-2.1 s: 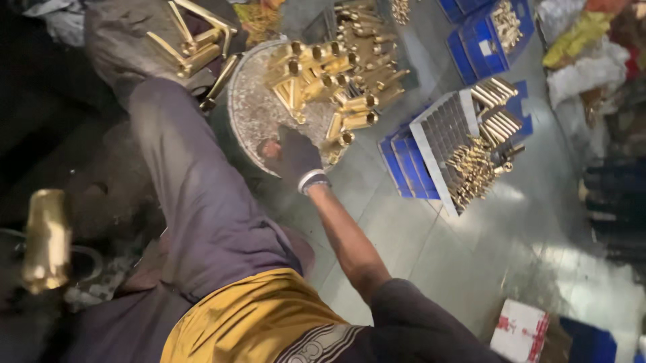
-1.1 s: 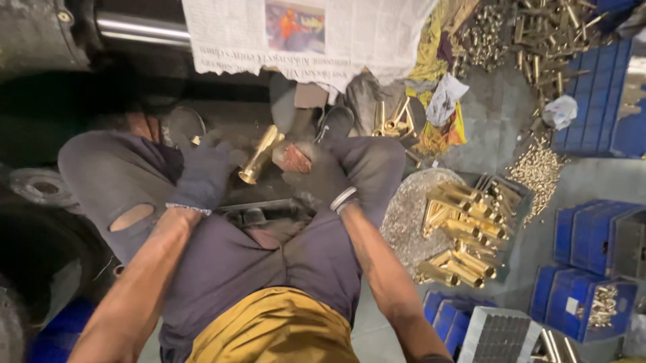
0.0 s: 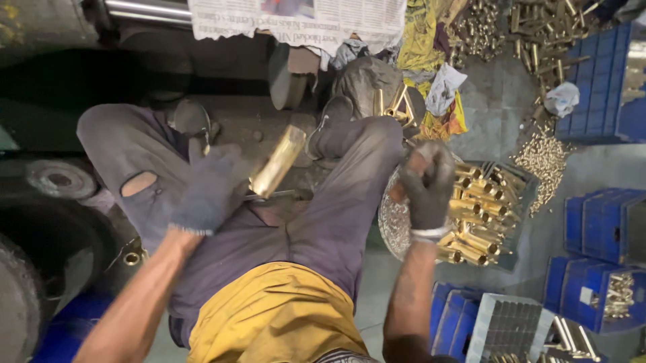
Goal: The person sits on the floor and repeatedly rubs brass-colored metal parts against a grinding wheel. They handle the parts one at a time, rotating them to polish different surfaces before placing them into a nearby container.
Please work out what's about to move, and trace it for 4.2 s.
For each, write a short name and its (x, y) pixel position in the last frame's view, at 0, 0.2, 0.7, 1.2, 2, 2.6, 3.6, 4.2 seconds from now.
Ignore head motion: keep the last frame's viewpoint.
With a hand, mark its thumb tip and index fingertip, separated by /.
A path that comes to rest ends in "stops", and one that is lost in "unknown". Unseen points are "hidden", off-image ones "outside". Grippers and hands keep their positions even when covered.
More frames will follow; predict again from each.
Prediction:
brass faucet body with side spout: (279, 161) (288, 187) (301, 188) (283, 143) (289, 136) (286, 140) (286, 138) (286, 131)
reddish-brown polishing compound bar: (410, 173) (410, 198) (416, 214) stops
left hand: (245, 185)/(255, 165) (254, 214)/(267, 192) (275, 231)/(279, 204) (267, 162)/(264, 143) (273, 144)/(268, 132) (264, 153)/(263, 143) (266, 156)/(259, 144) (271, 137)/(264, 128)
right hand: (403, 171)/(424, 153) (401, 197)/(420, 188) (314, 175)/(309, 152) (281, 157)/(281, 138) (288, 138)/(285, 131) (276, 156)/(283, 134) (276, 148)/(284, 127) (289, 131)/(283, 125)

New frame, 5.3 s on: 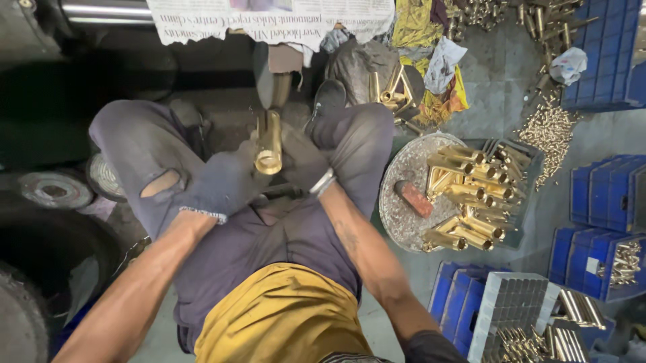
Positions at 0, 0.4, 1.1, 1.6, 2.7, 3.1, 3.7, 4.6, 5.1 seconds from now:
brass faucet body with side spout: (268, 142) (273, 133) (272, 136) (274, 132) (274, 132) (275, 121) (292, 203) (278, 125) (274, 130)
left hand: (268, 169)/(253, 154) (272, 153)/(258, 138) (270, 160)/(258, 136) (275, 147)/(263, 127) (278, 141)/(267, 124) (279, 137)/(273, 131) (278, 240)/(273, 204) (269, 133)/(264, 122) (269, 140)/(263, 122)
right hand: (275, 144)/(261, 130) (277, 134)/(266, 122) (269, 154)/(272, 123) (274, 136)/(270, 125) (274, 140)/(276, 123) (288, 127)/(274, 124) (312, 193)/(291, 148) (275, 129)/(270, 119) (272, 132)/(268, 120)

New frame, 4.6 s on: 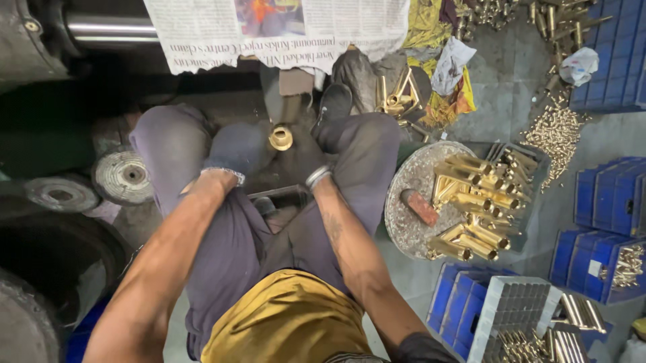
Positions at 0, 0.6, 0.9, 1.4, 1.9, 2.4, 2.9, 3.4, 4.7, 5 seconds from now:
brass faucet body with side spout: (282, 137) (277, 143) (275, 142) (278, 143) (301, 172) (305, 232) (283, 196) (276, 153) (292, 233) (298, 243)
left hand: (272, 146)/(267, 135) (273, 154)/(266, 135) (287, 160)/(271, 134) (289, 152)/(275, 141) (306, 199)/(293, 172) (299, 254)/(292, 223) (298, 216)/(277, 184) (282, 169)/(260, 139) (294, 251)/(284, 221) (296, 268)/(287, 226)
right hand: (278, 142)/(273, 131) (275, 144)/(271, 132) (292, 127)/(270, 128) (282, 139)/(282, 129) (314, 147)/(295, 145) (331, 215)/(310, 177) (298, 169)/(276, 162) (279, 152)/(274, 138) (311, 213)/(293, 180) (322, 229)/(302, 188)

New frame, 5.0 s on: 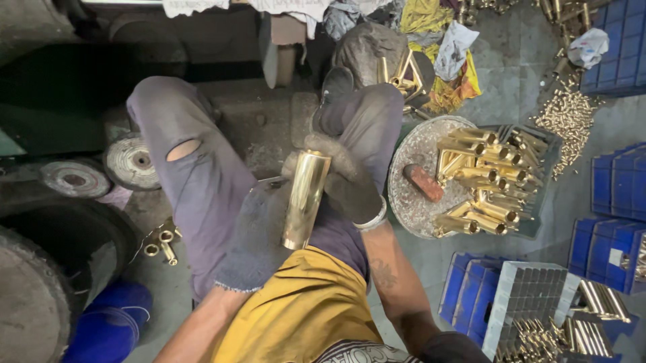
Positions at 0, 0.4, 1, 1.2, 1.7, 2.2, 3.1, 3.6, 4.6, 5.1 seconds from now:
brass faucet body with side spout: (306, 199) (308, 195) (241, 126) (233, 125) (252, 116) (258, 114) (276, 146) (306, 158) (289, 133) (291, 124)
reddish-brown polishing compound bar: (423, 183) (423, 183) (413, 172) (419, 173) (325, 166) (293, 138) (415, 177) (419, 196) stops
left hand: (303, 226)/(295, 182) (300, 221)/(287, 179) (241, 155)/(227, 135) (234, 148)/(228, 132) (251, 142)/(245, 126) (261, 133)/(248, 113) (279, 176)/(259, 152) (316, 200)/(297, 170) (260, 89)/(294, 110) (258, 81)/(294, 95)
right hand: (329, 182)/(310, 146) (324, 170)/(313, 144) (408, 180)/(421, 161) (409, 181)/(421, 164) (332, 158)/(325, 134) (294, 121)/(292, 123) (416, 172)/(424, 159) (335, 209)/(339, 179) (270, 166)/(271, 168) (274, 153)/(273, 149)

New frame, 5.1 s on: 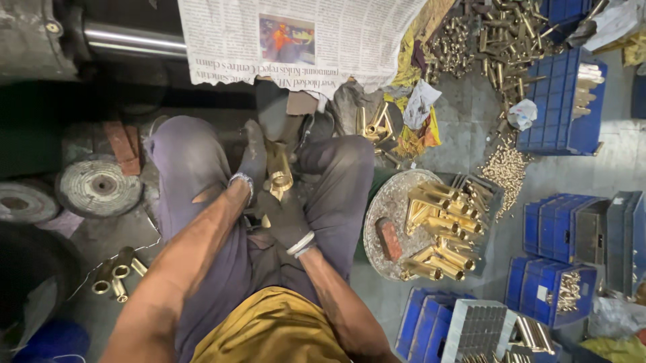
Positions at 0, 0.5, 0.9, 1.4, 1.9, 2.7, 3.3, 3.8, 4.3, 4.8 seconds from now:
brass faucet body with side spout: (279, 168) (282, 164) (281, 162) (283, 160) (281, 165) (277, 166) (278, 168) (279, 167) (276, 192) (280, 246)
left hand: (249, 124)/(281, 137) (247, 117)/(285, 129) (246, 118)/(287, 129) (253, 111)/(277, 120) (250, 115)/(281, 125) (247, 127)/(280, 131) (252, 135)/(277, 139) (248, 128)/(281, 128) (236, 147)/(272, 156) (235, 193)/(295, 200)
right hand: (262, 197)/(261, 193) (264, 186)/(265, 181) (267, 182)/(266, 182) (262, 179)/(263, 177) (265, 184)/(265, 181) (274, 191)/(275, 178) (278, 199)/(278, 179) (278, 188)/(279, 170) (277, 226)/(278, 217) (299, 277)/(303, 261)

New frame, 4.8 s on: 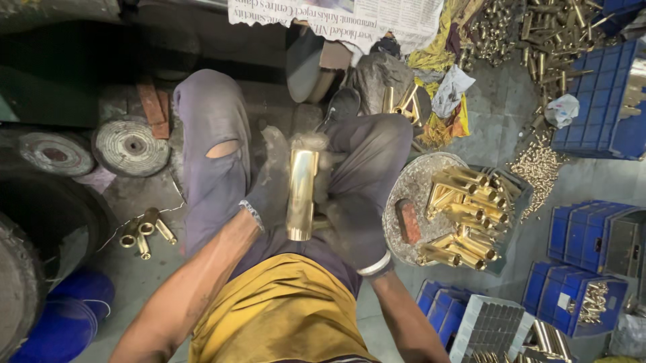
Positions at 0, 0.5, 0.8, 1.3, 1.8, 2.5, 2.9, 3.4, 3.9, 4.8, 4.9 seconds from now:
brass faucet body with side spout: (302, 194) (299, 150) (300, 130) (303, 121) (305, 121) (306, 119) (307, 186) (307, 182) (302, 128) (304, 121) (304, 121)
left hand: (263, 132)/(321, 151) (278, 92)/(309, 123) (272, 82)/(309, 106) (274, 79)/(310, 92) (276, 77)/(310, 91) (270, 77)/(303, 94) (264, 126)/(329, 154) (276, 120)/(321, 144) (275, 78)/(310, 106) (275, 79)/(306, 89) (275, 78)/(304, 92)
right hand: (318, 227)/(323, 211) (311, 185)/(327, 176) (320, 155)/(329, 153) (314, 141)/(330, 140) (313, 136)/(326, 134) (308, 144)/(319, 141) (315, 217)/(325, 205) (316, 213)/(325, 198) (328, 152)/(337, 142) (325, 130)/(338, 123) (325, 128)/(338, 121)

